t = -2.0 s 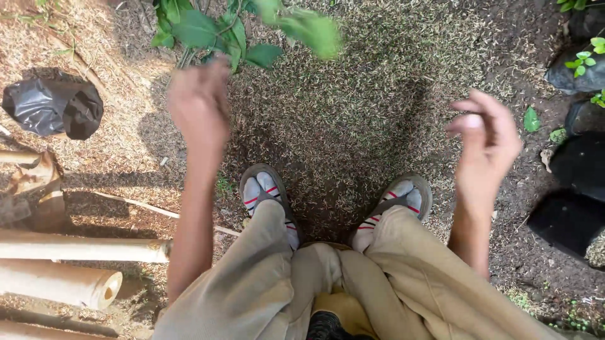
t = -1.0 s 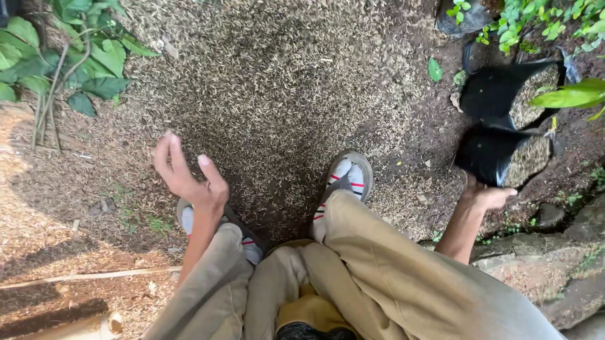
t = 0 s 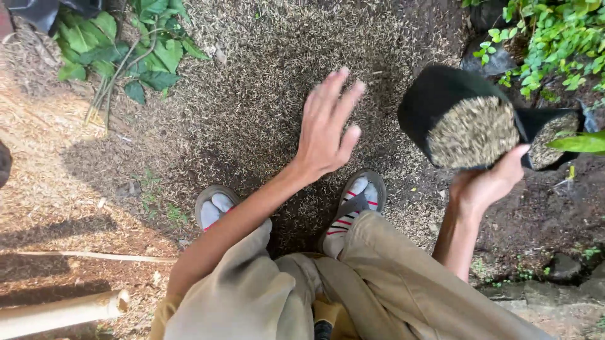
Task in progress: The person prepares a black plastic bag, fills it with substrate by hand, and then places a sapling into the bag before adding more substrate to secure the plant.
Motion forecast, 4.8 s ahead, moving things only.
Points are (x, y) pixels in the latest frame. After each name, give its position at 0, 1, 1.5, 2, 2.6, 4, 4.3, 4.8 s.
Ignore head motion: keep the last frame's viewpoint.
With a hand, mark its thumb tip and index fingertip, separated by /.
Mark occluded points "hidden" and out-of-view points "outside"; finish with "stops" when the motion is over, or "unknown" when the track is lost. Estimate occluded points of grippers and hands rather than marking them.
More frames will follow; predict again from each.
black plastic planting bag: (460, 118) (346, 30) (329, 56) (377, 96) (345, 102) outside hidden hidden
left hand: (357, 117)/(357, 79) (341, 74)/outside (345, 102)/(324, 10) (360, 147)/(313, 29) (338, 147)/(280, 41) outside outside outside/(82, 20)
right hand: (527, 148)/(506, 125) (405, 84)/(451, 6) (359, 74)/(388, 17) (446, 93)/(471, 72) (443, 100)/(465, 80) (397, 102)/(402, 78) (391, 103)/(392, 84) (535, 120)/(545, 115)

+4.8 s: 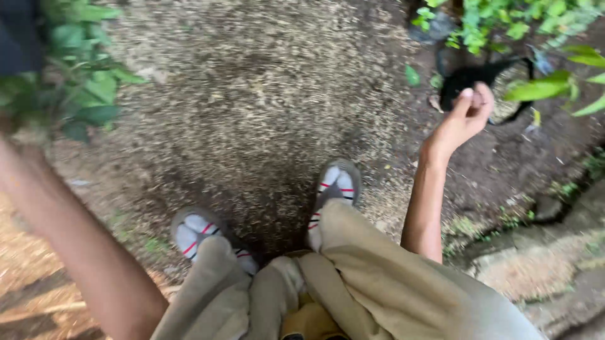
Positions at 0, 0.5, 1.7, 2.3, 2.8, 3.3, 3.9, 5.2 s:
black plastic planting bag: (492, 91) (492, 91) (492, 91) (492, 91) (492, 91) (470, 101) (440, 92) (177, 4)
large black plastic planting bag: hidden hidden (147, 28) (147, 28) (147, 28) (147, 28) (53, 50) (82, 54)
sapling with long light green leaves: (558, 85) (564, 63) (152, 87) (41, 110) (50, 32) (53, 41) stops
left hand: outside (34, 140)/(51, 147) (185, 137)/(199, 137) (98, 154)/(115, 153) (58, 106)/(26, 98) (177, 59)/(192, 27) (51, 87)/(44, 74) outside
right hand: (469, 90)/(478, 84) (534, 66)/(544, 72) (334, 131)/(349, 109) (345, 119)/(358, 91) (519, 52)/(564, 38) (492, 125)/(477, 134) (493, 108)/(473, 92) (248, 96)/(249, 76)

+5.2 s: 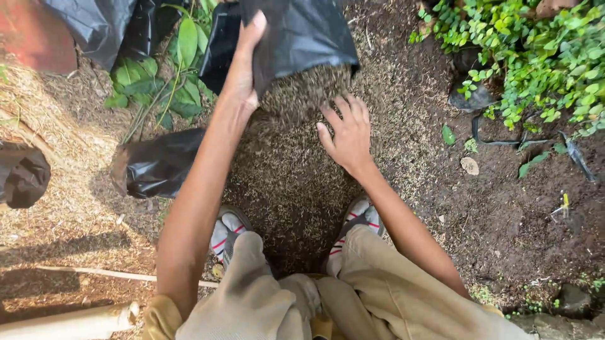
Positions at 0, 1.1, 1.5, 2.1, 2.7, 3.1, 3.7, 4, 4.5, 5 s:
black plastic planting bag: (301, 42) (353, 69) (337, 89) (371, 113) (464, 88) (480, 107) (434, 64) (365, 65) (342, 74) (410, 62)
large black plastic planting bag: (220, 47) (220, 47) (220, 47) (220, 47) (220, 47) (220, 47) (220, 47) (220, 47) (250, 34) (317, 88)
left hand: (257, 22)/(264, 4) (341, 119)/(328, 37) (341, 130)/(330, 70) (316, 120)/(333, 82) (330, 112)/(337, 77) (350, 139)/(359, 98) (260, 108)/(250, 46) (198, 86)/(181, 53) (225, 6)/outside (265, 88)/(271, 74)
right hand: (321, 122)/(325, 107) (361, 110)/(400, 42) (333, 120)/(349, 71) (394, 120)/(417, 83) (522, 105)/(571, 91) (539, 108)/(545, 80) outside (346, 3)/(350, 1) (338, 13)/(339, 17) (416, 3)/(408, 11)

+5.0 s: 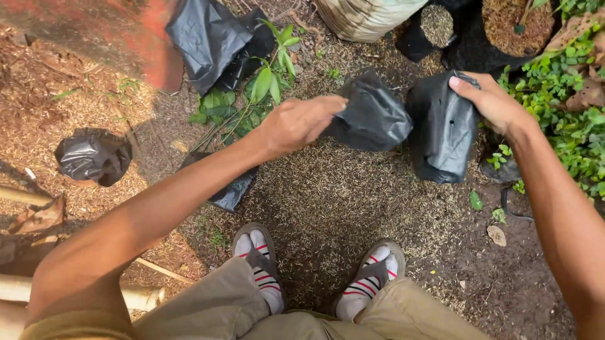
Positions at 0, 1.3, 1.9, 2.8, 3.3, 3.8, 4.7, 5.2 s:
black plastic planting bag: (442, 126) (426, 75) (426, 75) (399, 102) (264, 107) (178, 136) stops
large black plastic planting bag: (369, 115) (313, 73) (348, 101) (302, 72) (255, 54) (272, 72) (374, 94) (351, 86)
left hand: (330, 116)/(338, 104) (275, 16)/(276, 25) (308, 57)/(303, 66) (272, 40)/(264, 54) (228, 40)/(229, 58) (223, 35)/(224, 46) (351, 71)/(344, 84) (293, 47)/(315, 61)
right hand: (448, 83)/(442, 90) (382, 57)/(370, 14) (386, 92)/(374, 86) (417, 106)/(428, 98) (290, 119)/(288, 111) (327, 84)/(320, 80) (400, 83)/(400, 70) (400, 80)/(389, 67)

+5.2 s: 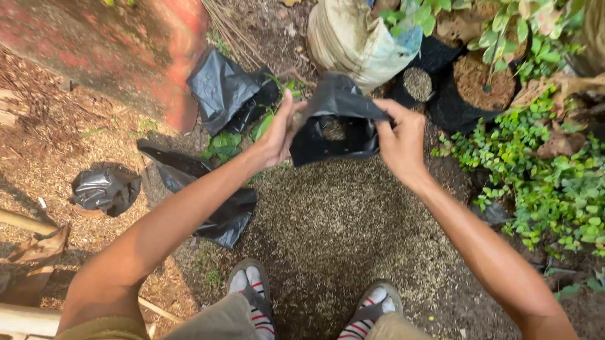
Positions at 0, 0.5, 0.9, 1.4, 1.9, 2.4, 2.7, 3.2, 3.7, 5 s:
large black plastic planting bag: (336, 121) (351, 114) (356, 151) (368, 155) (341, 167) (344, 166) (337, 156) (324, 77) (302, 188) (310, 205)
left hand: (286, 90)/(307, 101) (307, 95)/(316, 92) (320, 123)/(326, 115) (331, 135)/(340, 143) (311, 127)/(325, 135) (307, 134)/(324, 146) (293, 128)/(312, 135) (281, 68)/(304, 70) (253, 174)/(268, 158) (264, 208)/(275, 192)
right hand: (377, 116)/(366, 104) (405, 105)/(408, 101) (350, 159)/(349, 144) (343, 173)/(337, 153) (339, 192)/(331, 181) (330, 176)/(323, 162) (352, 166)/(341, 152) (393, 118)/(397, 96) (357, 211)/(368, 174) (371, 184)/(370, 173)

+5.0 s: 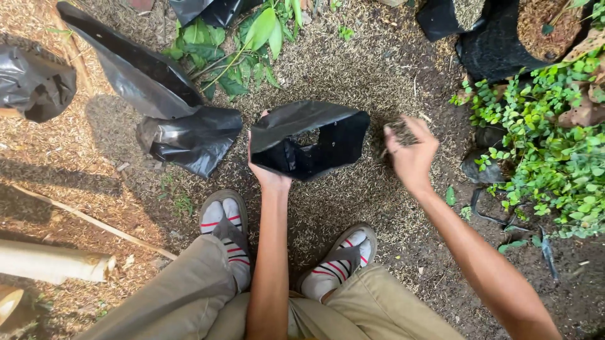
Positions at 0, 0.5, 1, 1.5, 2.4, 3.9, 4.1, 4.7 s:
large black plastic planting bag: (307, 140) (335, 147) (371, 159) (362, 148) (340, 155) (310, 149) (306, 148) (328, 121)
left hand: (250, 133)/(266, 114) (271, 140)/(292, 114) (307, 147)/(330, 125) (311, 151)/(341, 132) (287, 141)/(311, 119) (258, 147)/(281, 121) (251, 146)/(286, 112) (264, 144)/(304, 116)
right hand: (387, 133)/(390, 120) (405, 172)/(402, 148) (386, 173)/(388, 161) (377, 169)/(362, 155) (360, 179)/(356, 173) (349, 216)/(347, 194) (350, 227)/(350, 221) (354, 165)/(341, 152)

